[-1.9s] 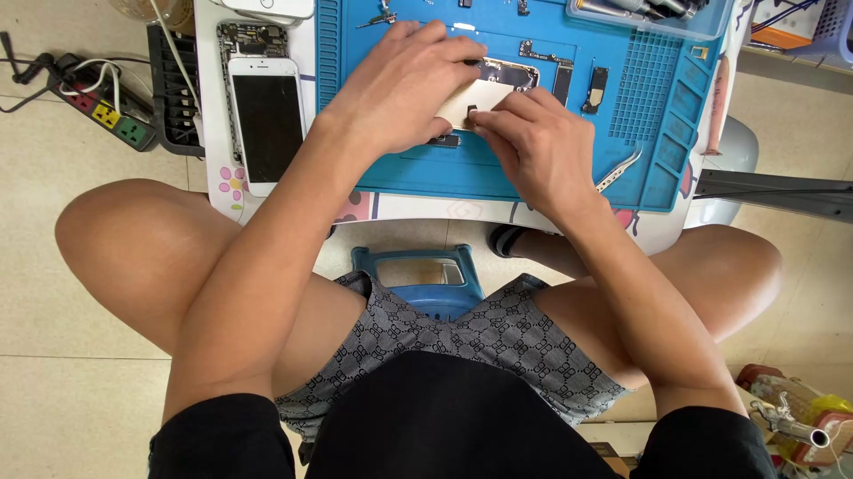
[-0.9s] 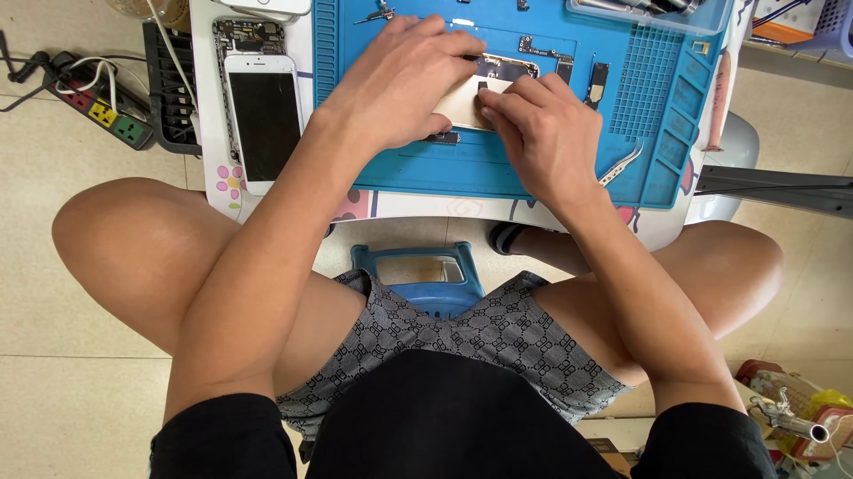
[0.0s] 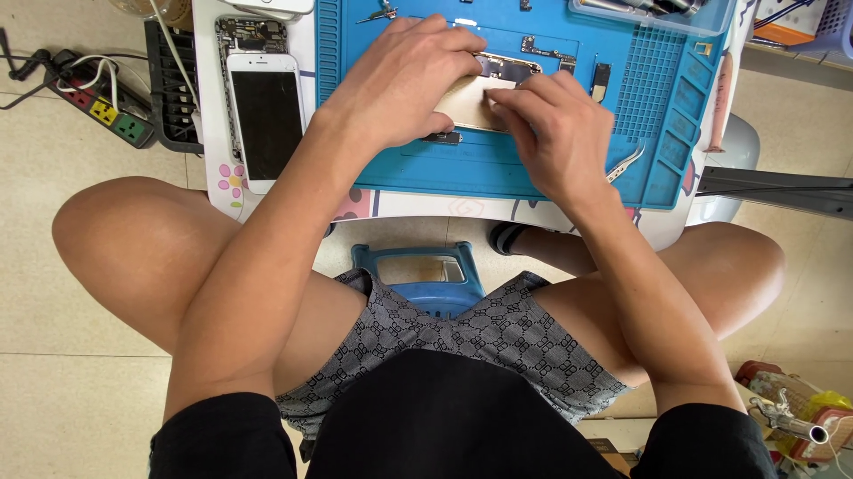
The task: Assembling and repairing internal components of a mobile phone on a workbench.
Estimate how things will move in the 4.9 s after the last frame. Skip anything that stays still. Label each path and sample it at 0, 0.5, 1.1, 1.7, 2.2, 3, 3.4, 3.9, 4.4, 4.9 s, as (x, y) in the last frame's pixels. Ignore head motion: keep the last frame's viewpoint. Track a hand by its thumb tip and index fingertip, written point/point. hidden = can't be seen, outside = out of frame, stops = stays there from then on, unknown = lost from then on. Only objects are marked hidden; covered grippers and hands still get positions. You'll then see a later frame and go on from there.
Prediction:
small black adhesive wad: (486, 94) (513, 129) (514, 126) (498, 125) (496, 127) (498, 124) (495, 123) (501, 125) (497, 105) (492, 99)
right hand: (499, 100)/(494, 96) (531, 140)/(520, 130) (541, 136)/(522, 123) (521, 131)/(513, 124) (521, 131)/(513, 127) (520, 132)/(517, 124) (515, 129)/(510, 127) (522, 136)/(515, 131) (512, 117)/(508, 112) (507, 108)/(502, 106)

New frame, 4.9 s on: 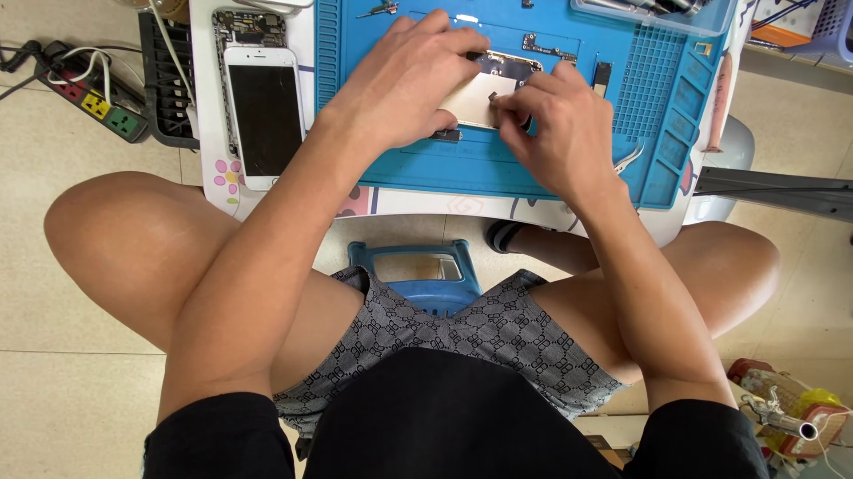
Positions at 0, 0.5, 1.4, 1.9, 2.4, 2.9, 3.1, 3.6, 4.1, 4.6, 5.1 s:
small black adhesive wad: (493, 97) (492, 96) (498, 98) (493, 99) (481, 103) (490, 111) (485, 111) (485, 109) (464, 114) (454, 115) (465, 111)
left hand: (443, 112)/(470, 73) (442, 115)/(473, 69) (445, 114)/(468, 71) (446, 112)/(469, 71) (444, 113)/(471, 71) (417, 108)/(463, 74) (416, 107)/(464, 74) (410, 95)/(467, 72) (405, 97)/(464, 73) (401, 104)/(466, 73) (404, 105)/(457, 86)
right hand: (508, 106)/(503, 104) (506, 109)/(502, 105) (521, 101)/(509, 100) (518, 98)/(505, 101) (503, 105)/(493, 103) (508, 113)/(497, 111) (503, 112)/(493, 108) (499, 114)/(493, 109) (487, 117)/(472, 116) (475, 116)/(461, 109) (482, 115)/(472, 113)

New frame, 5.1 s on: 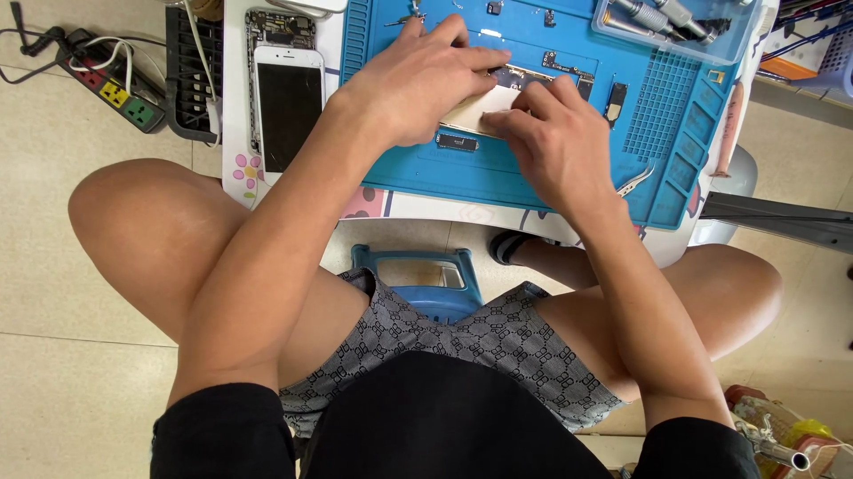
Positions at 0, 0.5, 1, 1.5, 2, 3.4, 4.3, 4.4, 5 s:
small black adhesive wad: (484, 117) (479, 118) (485, 122) (459, 118) (471, 120) hidden hidden hidden (489, 103)
left hand: (422, 108)/(476, 93) (422, 105)/(478, 88) (426, 106)/(482, 85) (430, 111)/(484, 86) (401, 94)/(478, 38) (433, 59)/(435, 49) (424, 42)/(434, 45) (428, 51)/(436, 46) (422, 55)/(435, 54)
right hand: (501, 121)/(491, 119) (498, 123)/(482, 118) (509, 126)/(488, 122) (482, 126)/(467, 115) (498, 129)/(475, 119) (451, 88)/(434, 88) (449, 103)/(434, 99) (442, 104)/(428, 101) (507, 117)/(487, 109)

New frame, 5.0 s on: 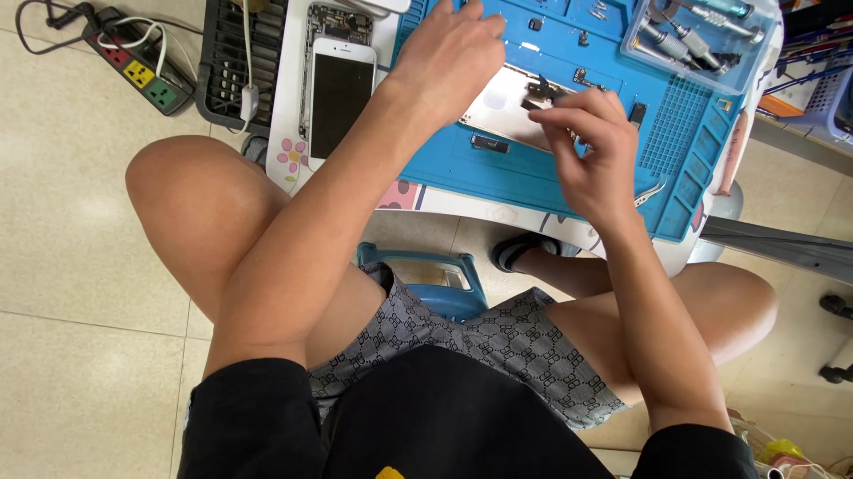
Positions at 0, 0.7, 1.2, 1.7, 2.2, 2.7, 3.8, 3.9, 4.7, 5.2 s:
small black adhesive wad: (532, 113) (577, 128) hidden hidden hidden hidden hidden hidden hidden hidden
left hand: (463, 63)/(475, 64) (563, 116)/(557, 114) (540, 69)/(535, 75) (536, 21)/(549, 26) (537, 8)/(547, 2) outside/(470, 49) (525, 22)/(520, 14) (531, 28)/(521, 26) (525, 71)/(516, 79) (533, 80)/(525, 87)
right hand: (547, 128)/(530, 119) (584, 150)/(576, 147) (726, 21)/(721, 6) outside (700, 45)/(718, 10) (732, 146)/(741, 133) (486, 152)/(492, 140) (491, 156)/(490, 147) (481, 156)/(480, 140) (482, 155)/(483, 144)

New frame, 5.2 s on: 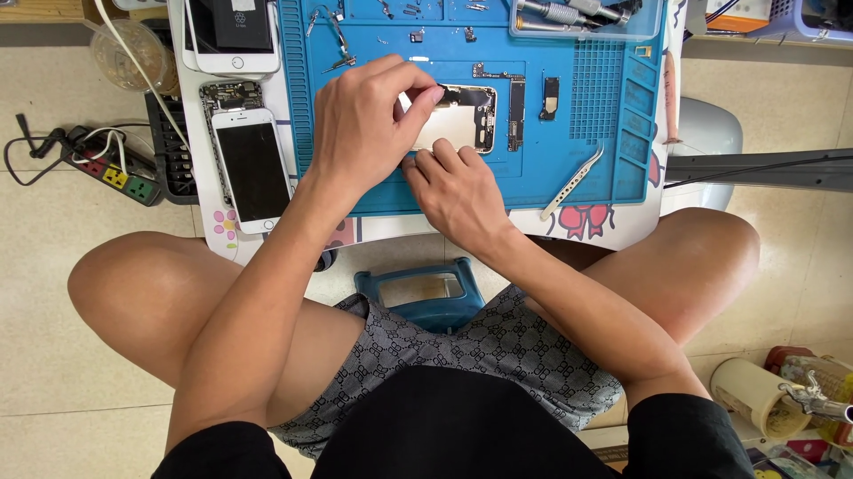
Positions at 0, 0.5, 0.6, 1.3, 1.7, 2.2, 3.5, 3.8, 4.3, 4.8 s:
black rectangular vibration motor: (417, 161) (428, 163) (431, 164) (485, 122) stops
left hand: (429, 90)/(424, 100) (429, 91)/(425, 99) (437, 101)/(435, 105) (452, 143)/(457, 141) (448, 144)/(445, 153) (449, 143)/(456, 144) (448, 142)/(456, 137) (448, 143)/(459, 135) (450, 143)/(456, 138) (455, 142)/(464, 130)
right hand: (415, 170)/(414, 159) (410, 168)/(416, 163) (430, 165)/(434, 160) (492, 114)/(492, 105) (490, 114)/(486, 105) (488, 115)/(488, 108) (492, 110)/(494, 98) (487, 113)/(487, 103) stops

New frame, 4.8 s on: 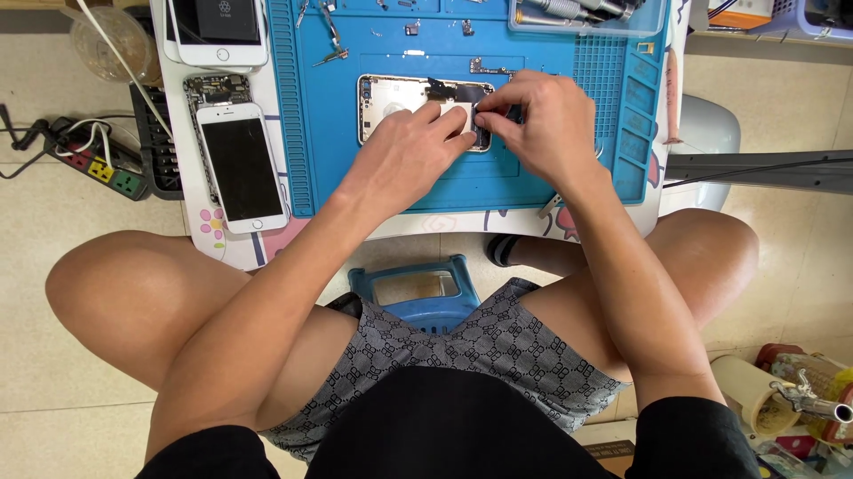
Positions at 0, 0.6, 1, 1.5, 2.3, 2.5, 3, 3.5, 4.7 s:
curved metal tweezers: (554, 201) (554, 201) (569, 183) (567, 186) (600, 155) (580, 153) (568, 158) (533, 174) (417, 180)
left hand: (453, 143)/(462, 132) (447, 144)/(466, 128) (442, 150)/(466, 128) (444, 142)/(464, 135) (443, 147)/(463, 135) (441, 150)/(463, 137) (444, 150)/(468, 137) (442, 123)/(477, 114) (406, 98)/(409, 89)
right hand: (485, 115)/(484, 105) (520, 106)/(513, 94) (594, 183)/(577, 158) (585, 181)/(585, 172) (558, 168)/(590, 148) (559, 162)/(559, 151) (555, 153)/(550, 149) (513, 176)/(518, 169) (406, 180)/(402, 170)

